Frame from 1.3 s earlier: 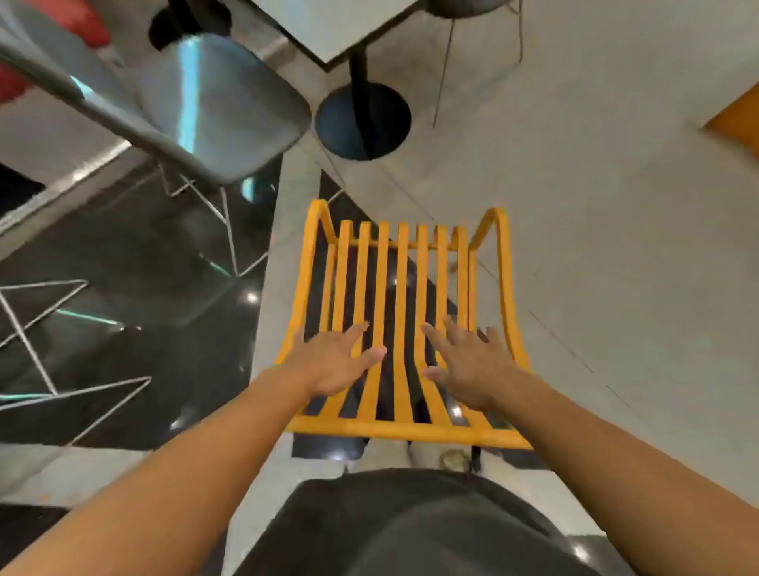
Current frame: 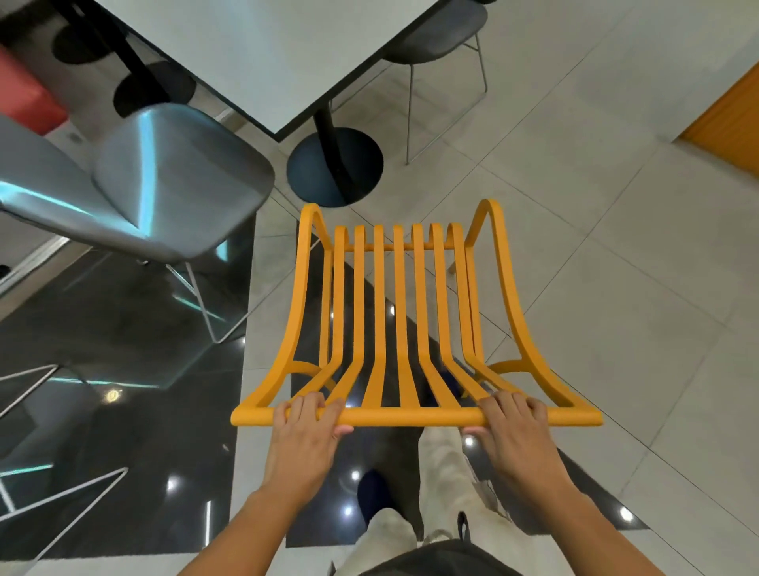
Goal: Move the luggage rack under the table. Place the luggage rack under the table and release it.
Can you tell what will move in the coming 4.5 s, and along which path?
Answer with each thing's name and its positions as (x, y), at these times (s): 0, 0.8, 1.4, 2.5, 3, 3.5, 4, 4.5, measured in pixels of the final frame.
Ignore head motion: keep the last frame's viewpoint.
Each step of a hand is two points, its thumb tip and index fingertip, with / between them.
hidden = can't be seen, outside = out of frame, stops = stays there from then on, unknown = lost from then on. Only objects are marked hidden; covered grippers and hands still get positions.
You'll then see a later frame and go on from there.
yellow slatted chair (luggage rack): (401, 327) (427, 180) (394, 120) (373, 91) (420, 62) (440, 47) (444, 44) (445, 42)
left hand: (345, 418)/(334, 414) (391, 243)/(375, 253) (369, 178)/(356, 187) (356, 135)/(338, 153) (433, 101)/(414, 125) (459, 88)/(438, 110) (460, 85)/(440, 108) (461, 81)/(443, 106)
right hand: (471, 413)/(487, 428) (488, 232)/(492, 229) (457, 156)/(462, 155) (432, 107)/(441, 110) (488, 64)/(491, 67) (501, 49)/(503, 52) (501, 52)/(500, 53) (497, 54)/(495, 55)

